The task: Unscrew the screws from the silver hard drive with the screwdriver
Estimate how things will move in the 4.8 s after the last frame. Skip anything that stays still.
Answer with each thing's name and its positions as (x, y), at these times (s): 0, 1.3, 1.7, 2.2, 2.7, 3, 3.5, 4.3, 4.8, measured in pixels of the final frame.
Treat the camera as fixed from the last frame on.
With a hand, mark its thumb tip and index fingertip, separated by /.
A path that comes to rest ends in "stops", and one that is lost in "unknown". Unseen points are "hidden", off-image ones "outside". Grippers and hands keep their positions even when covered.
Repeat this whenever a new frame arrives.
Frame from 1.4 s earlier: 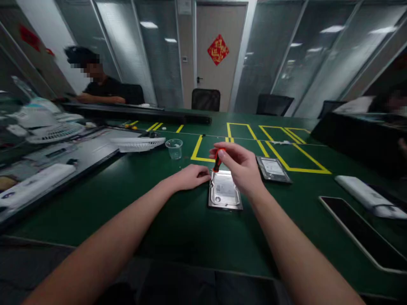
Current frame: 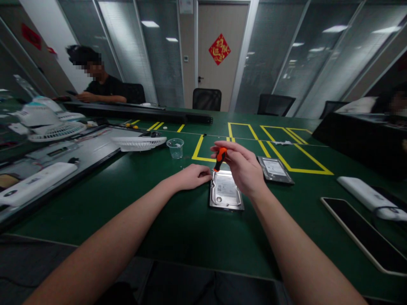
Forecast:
right hand: (227, 150)/(216, 144) (225, 151)/(220, 146) (221, 154)/(223, 147) (227, 149)/(218, 147) (221, 154)/(222, 148) (219, 157)/(222, 149) (224, 152)/(220, 148) (223, 152)/(227, 148) (228, 150)/(219, 146)

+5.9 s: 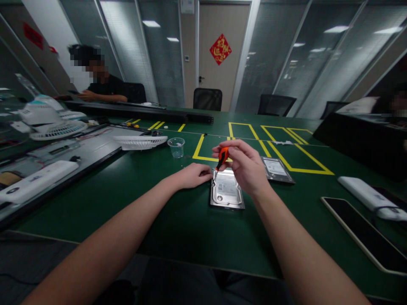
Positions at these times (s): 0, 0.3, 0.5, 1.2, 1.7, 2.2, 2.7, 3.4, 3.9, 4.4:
right hand: (228, 148)/(222, 146) (225, 151)/(222, 147) (223, 151)/(225, 148) (227, 149)/(222, 146) (225, 151)/(219, 147) (221, 154)/(223, 148) (229, 146)/(221, 143) stops

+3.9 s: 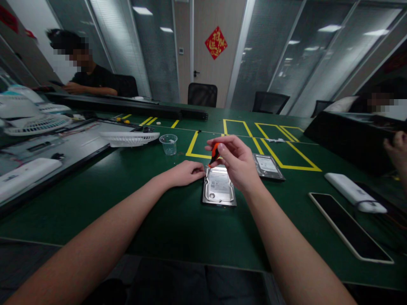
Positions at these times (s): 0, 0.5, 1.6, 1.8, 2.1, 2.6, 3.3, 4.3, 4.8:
right hand: (220, 145)/(216, 143) (219, 146)/(214, 144) (219, 146)/(213, 145) (220, 145)/(212, 142) (217, 147)/(216, 145) (213, 150)/(214, 146) (218, 146)/(216, 145) (220, 145)/(216, 143) (214, 150)/(217, 146)

